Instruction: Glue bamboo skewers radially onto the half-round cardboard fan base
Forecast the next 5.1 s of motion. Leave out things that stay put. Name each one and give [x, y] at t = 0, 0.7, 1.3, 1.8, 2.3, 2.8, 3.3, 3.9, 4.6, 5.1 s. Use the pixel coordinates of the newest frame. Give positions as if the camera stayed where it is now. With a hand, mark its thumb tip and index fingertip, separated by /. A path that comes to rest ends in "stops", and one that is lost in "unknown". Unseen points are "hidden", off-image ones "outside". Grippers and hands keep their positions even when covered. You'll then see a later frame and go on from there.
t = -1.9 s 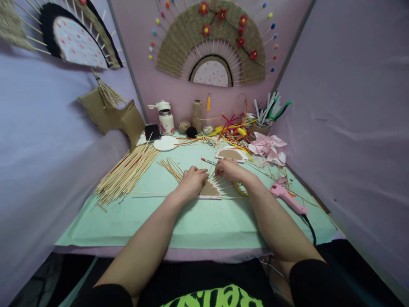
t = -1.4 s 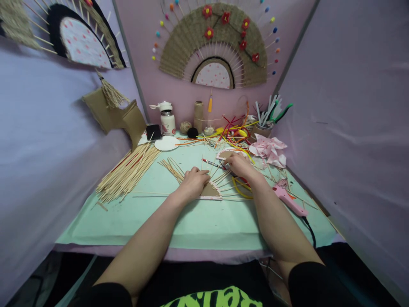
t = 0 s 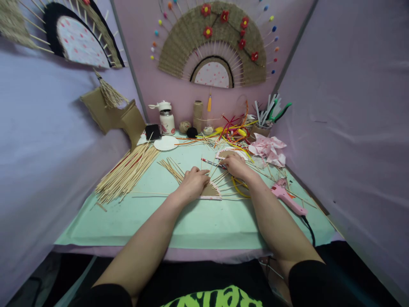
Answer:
right hand: [225, 164]/[218, 165] [225, 164]/[218, 164] [223, 167]/[213, 166] [227, 168]/[215, 167] [228, 167]/[215, 166] [241, 160]/[232, 161] [241, 164]/[232, 166] [240, 166]/[230, 165] [236, 165]/[225, 162] [235, 165]/[223, 163]

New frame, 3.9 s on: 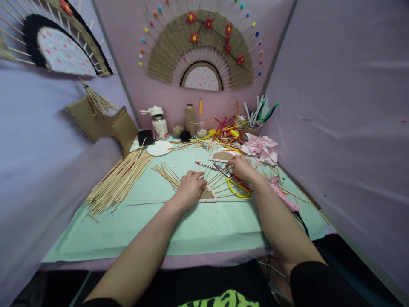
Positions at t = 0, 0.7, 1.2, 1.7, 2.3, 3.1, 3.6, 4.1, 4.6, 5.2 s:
right hand: [234, 167]/[225, 167] [230, 167]/[219, 164] [229, 166]/[218, 165] [230, 166]/[218, 165] [236, 165]/[231, 166] [220, 172]/[216, 173] [219, 174]/[218, 178] [219, 171]/[217, 175] [221, 169]/[217, 171] [234, 164]/[227, 166]

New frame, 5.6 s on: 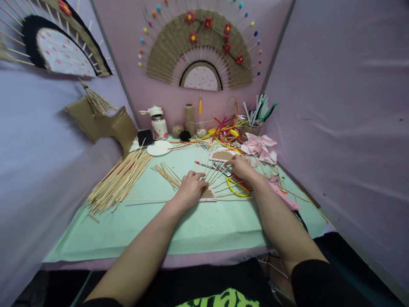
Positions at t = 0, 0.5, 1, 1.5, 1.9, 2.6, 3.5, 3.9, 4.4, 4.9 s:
left hand: [205, 185]/[209, 189] [205, 185]/[209, 189] [205, 185]/[209, 189] [206, 185]/[209, 189] [205, 185]/[209, 188] [201, 187]/[205, 192] [202, 187]/[206, 192] [201, 187]/[206, 191] [200, 185]/[206, 189] [202, 195]/[211, 195]
right hand: [233, 165]/[223, 165] [233, 166]/[223, 164] [232, 165]/[220, 164] [234, 164]/[222, 161] [238, 164]/[229, 161] [238, 165]/[229, 163] [240, 167]/[232, 165] [240, 167]/[232, 165] [241, 166]/[234, 163] [250, 174]/[243, 171]

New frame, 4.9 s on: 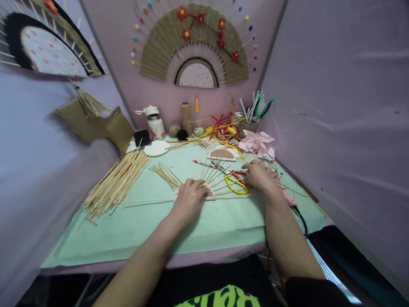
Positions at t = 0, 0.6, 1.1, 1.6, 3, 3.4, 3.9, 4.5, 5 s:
right hand: [248, 171]/[241, 168] [246, 170]/[237, 168] [232, 171]/[222, 168] [215, 175]/[213, 178] [242, 162]/[236, 163] [245, 168]/[237, 169] [242, 169]/[235, 170] [241, 168]/[235, 167] [242, 168]/[236, 166]

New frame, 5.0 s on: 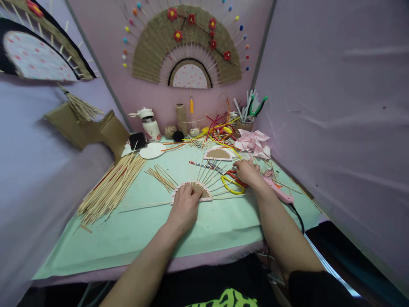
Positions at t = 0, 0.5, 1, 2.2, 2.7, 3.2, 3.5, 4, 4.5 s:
right hand: [239, 168]/[232, 166] [239, 168]/[233, 167] [249, 165]/[242, 164] [246, 175]/[239, 175] [240, 176]/[237, 178] [239, 174]/[236, 177] [237, 173]/[234, 176] [239, 174]/[237, 178] [240, 175]/[236, 178]

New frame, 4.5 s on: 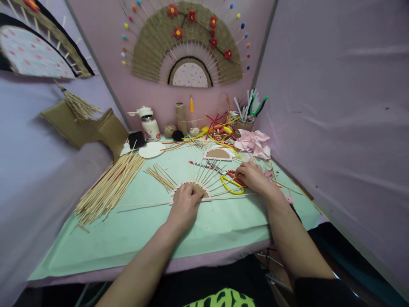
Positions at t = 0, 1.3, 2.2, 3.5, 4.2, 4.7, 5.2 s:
right hand: [239, 175]/[236, 178] [252, 184]/[249, 186] [253, 184]/[249, 183] [250, 174]/[240, 175] [252, 175]/[243, 178] stops

